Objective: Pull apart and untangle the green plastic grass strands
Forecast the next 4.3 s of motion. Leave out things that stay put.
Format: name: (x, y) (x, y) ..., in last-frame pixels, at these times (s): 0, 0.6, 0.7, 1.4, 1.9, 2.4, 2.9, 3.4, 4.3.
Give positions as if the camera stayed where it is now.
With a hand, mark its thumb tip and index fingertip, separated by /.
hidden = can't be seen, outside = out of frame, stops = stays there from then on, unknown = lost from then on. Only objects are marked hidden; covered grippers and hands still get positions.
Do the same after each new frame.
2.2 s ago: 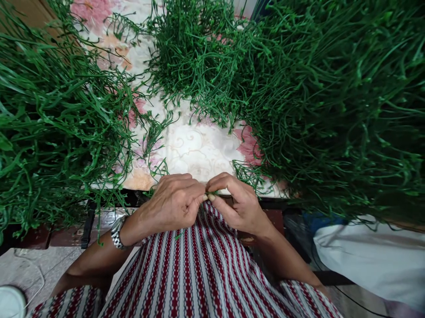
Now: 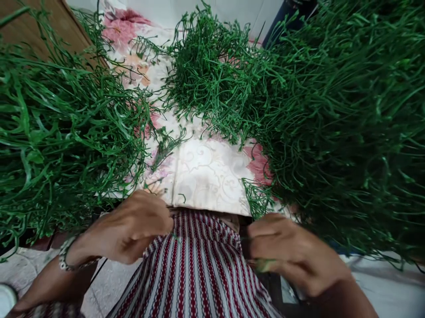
small bunch of green plastic grass strands: (260, 264) (217, 181) (213, 182) (204, 184) (211, 182) (237, 190) (223, 179) (222, 180) (217, 183)
left hand: (172, 232)/(175, 246) (206, 177)/(207, 178) (208, 177)/(208, 177) (203, 163)/(196, 168) (197, 150)/(194, 156) (202, 150)/(200, 155) (219, 162)/(222, 149) (203, 176)/(205, 181) (202, 179)/(201, 187)
right hand: (244, 249)/(257, 264) (214, 182)/(212, 179) (203, 188)/(207, 180) (202, 179)/(199, 186) (219, 174)/(212, 172) (236, 179)/(233, 185) (214, 175)/(215, 175) (215, 180)/(217, 181) (205, 182)/(209, 184)

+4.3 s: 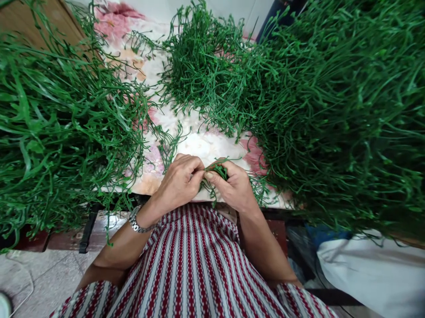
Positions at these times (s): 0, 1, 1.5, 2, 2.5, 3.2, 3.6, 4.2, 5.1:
small bunch of green plastic grass strands: (216, 174) (215, 179) (213, 181) (211, 179) (212, 191) (209, 208) (260, 190) (215, 177) (213, 178)
branched green plastic grass sprig: (169, 145) (169, 145) (169, 145) (169, 145) (169, 145) (169, 145) (169, 163) (165, 153) (165, 153)
left hand: (202, 171)/(201, 177) (205, 181)/(199, 188) (199, 175)/(201, 183) (199, 177)/(204, 183) (202, 193)/(196, 202) (202, 209)/(205, 219) (194, 193)/(195, 204) (207, 167)/(202, 175) (201, 179)/(199, 177)
right hand: (205, 173)/(208, 175) (208, 180)/(214, 187) (208, 183)/(215, 189) (205, 182)/(211, 187) (203, 195)/(217, 202) (213, 212)/(213, 215) (249, 192)/(241, 201) (201, 180)/(208, 184) (204, 181)/(201, 169)

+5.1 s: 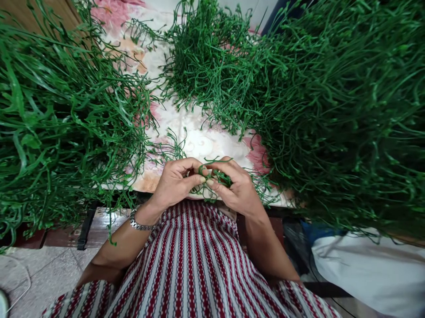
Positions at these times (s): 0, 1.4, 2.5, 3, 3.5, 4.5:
small bunch of green plastic grass strands: (218, 177) (215, 179) (221, 204) (218, 197) (219, 205) (262, 176)
branched green plastic grass sprig: (170, 150) (170, 150) (170, 150) (170, 150) (170, 150) (188, 171)
left hand: (206, 177)/(204, 175) (205, 176)/(205, 180) (204, 198)/(199, 207) (206, 198)/(200, 205) (210, 212)/(188, 209) (200, 175)/(196, 182)
right hand: (209, 180)/(206, 167) (218, 183)/(209, 178) (209, 207)/(221, 209) (211, 199)/(217, 203) (210, 215)/(225, 213) (250, 171)/(255, 179)

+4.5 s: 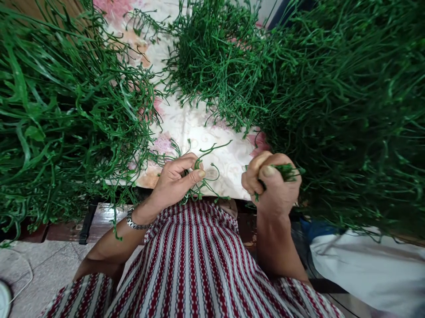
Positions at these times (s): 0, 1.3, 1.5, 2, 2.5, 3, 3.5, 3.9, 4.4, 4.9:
small bunch of green plastic grass strands: (283, 172) (215, 185) (214, 186) (245, 182) (264, 184) (268, 187) stops
branched green plastic grass sprig: (194, 168) (191, 167) (188, 165) (196, 169) (199, 168) (198, 171) (206, 171) (216, 180) (205, 175) (205, 170)
left hand: (206, 172)/(202, 179) (203, 164)/(202, 178) (202, 165)/(200, 178) (195, 146)/(192, 165) (208, 160)/(205, 171) (211, 162)/(208, 172) (221, 157)/(221, 166) (204, 157)/(213, 162) (210, 189)/(202, 180) (204, 186)/(202, 188)
right hand: (259, 168)/(263, 176) (203, 187)/(207, 187) (205, 190)/(208, 190) (228, 189)/(227, 191) (262, 181)/(270, 167) (269, 175)/(278, 176) (225, 186)/(222, 182) (226, 183)/(224, 183) (243, 187)/(237, 189) (235, 194)/(226, 199)

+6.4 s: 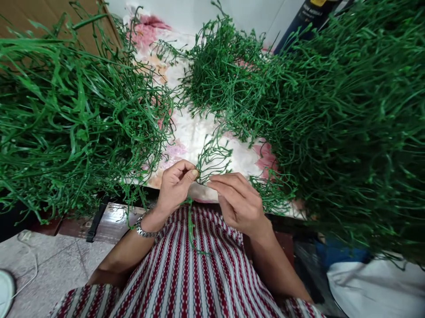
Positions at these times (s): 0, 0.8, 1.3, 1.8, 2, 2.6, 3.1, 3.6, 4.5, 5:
branched green plastic grass sprig: (205, 165) (212, 155) (211, 157) (219, 170) (220, 173) (207, 160) (214, 173) (216, 178) (200, 151) (197, 151)
left hand: (198, 170)/(195, 174) (202, 168)/(201, 173) (208, 176)/(202, 174) (206, 182)/(199, 180) (202, 179)/(199, 180) (210, 183)/(201, 186) (209, 190)/(197, 200) (207, 198)/(198, 207) (208, 169)/(208, 176) (207, 163)/(199, 177)
right hand: (219, 195)/(204, 185) (204, 180)/(203, 175) (206, 181)/(206, 179) (204, 186)/(202, 178) (204, 184)/(204, 185) (210, 185)/(209, 185) (207, 195)/(214, 203) (222, 200)/(219, 210) (206, 189)/(205, 195) (215, 203)/(218, 213)

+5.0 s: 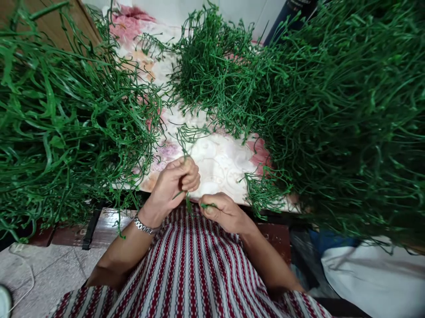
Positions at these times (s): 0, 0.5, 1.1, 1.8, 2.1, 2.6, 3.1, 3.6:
branched green plastic grass sprig: (187, 152) (207, 161) (217, 170) (206, 166) (206, 165) (214, 167) (216, 170) (223, 192)
left hand: (199, 164)/(191, 178) (208, 184)/(199, 197) (207, 181)/(206, 180) (207, 176)/(199, 175) (207, 180)/(200, 176) (207, 188)/(203, 183) (208, 188)/(206, 188) (208, 209)/(201, 216)
right hand: (209, 205)/(213, 214) (216, 185)/(208, 172) (215, 187)/(208, 186) (207, 189)/(204, 176) (209, 189)/(206, 180) (212, 187)/(207, 181) (217, 187)/(213, 190) (208, 209)/(208, 217)

